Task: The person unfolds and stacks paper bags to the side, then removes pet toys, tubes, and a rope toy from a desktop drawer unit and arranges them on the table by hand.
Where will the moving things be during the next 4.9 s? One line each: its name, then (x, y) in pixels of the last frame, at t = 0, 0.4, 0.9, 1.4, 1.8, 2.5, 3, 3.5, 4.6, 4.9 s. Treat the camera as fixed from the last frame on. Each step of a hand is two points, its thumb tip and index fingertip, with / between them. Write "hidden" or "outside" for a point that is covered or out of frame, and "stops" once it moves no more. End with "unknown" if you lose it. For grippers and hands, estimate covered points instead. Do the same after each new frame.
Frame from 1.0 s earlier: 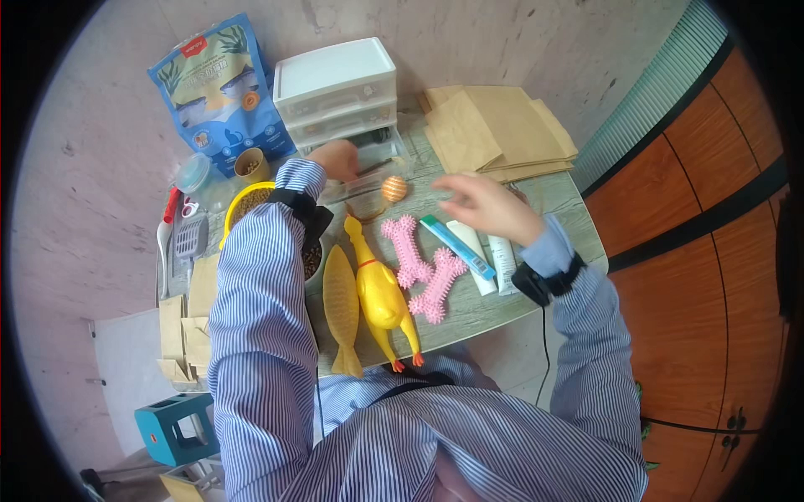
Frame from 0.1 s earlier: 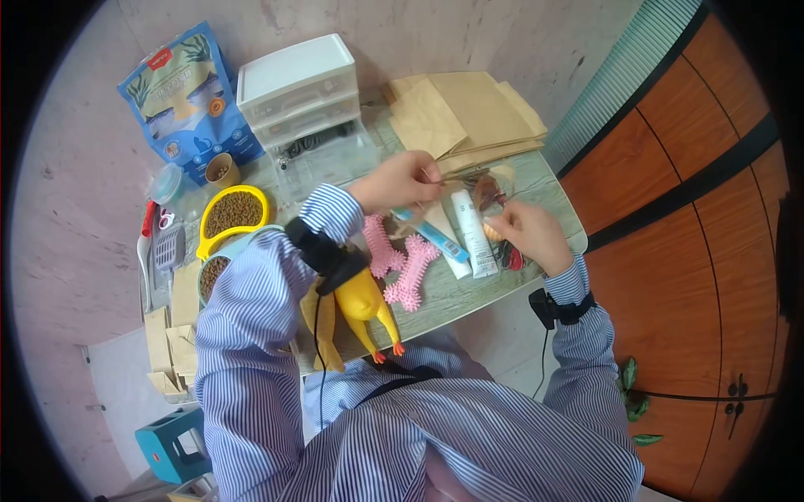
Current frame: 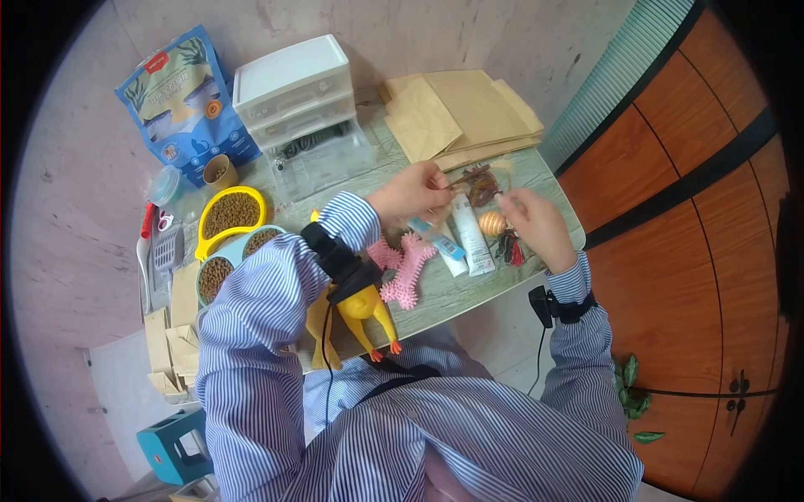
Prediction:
dark knotted rope toy: (314, 141) (314, 141) (314, 141) (314, 141) (327, 154) (462, 201) (520, 207) (529, 205) stops
clear plastic drawer: (323, 163) (323, 163) (323, 163) (323, 163) (323, 163) (323, 163) (323, 163) (323, 163) (300, 145) (302, 142)
left hand: (453, 197)/(444, 193) (470, 223)/(467, 212) (369, 168)/(366, 165) (314, 170)/(304, 144) (314, 169)/(309, 157) (412, 199)/(428, 178) (303, 311)/(307, 271) (236, 338)/(227, 318) (201, 337)/(200, 333) (200, 339)/(200, 334)
right hand: (500, 200)/(512, 206) (493, 216)/(492, 207) (488, 223)/(484, 211) (417, 195)/(410, 183) (392, 202)/(387, 190) (450, 206)/(451, 176) (522, 223)/(531, 214) (346, 215)/(337, 197) (306, 172)/(300, 148) (305, 165)/(300, 143)

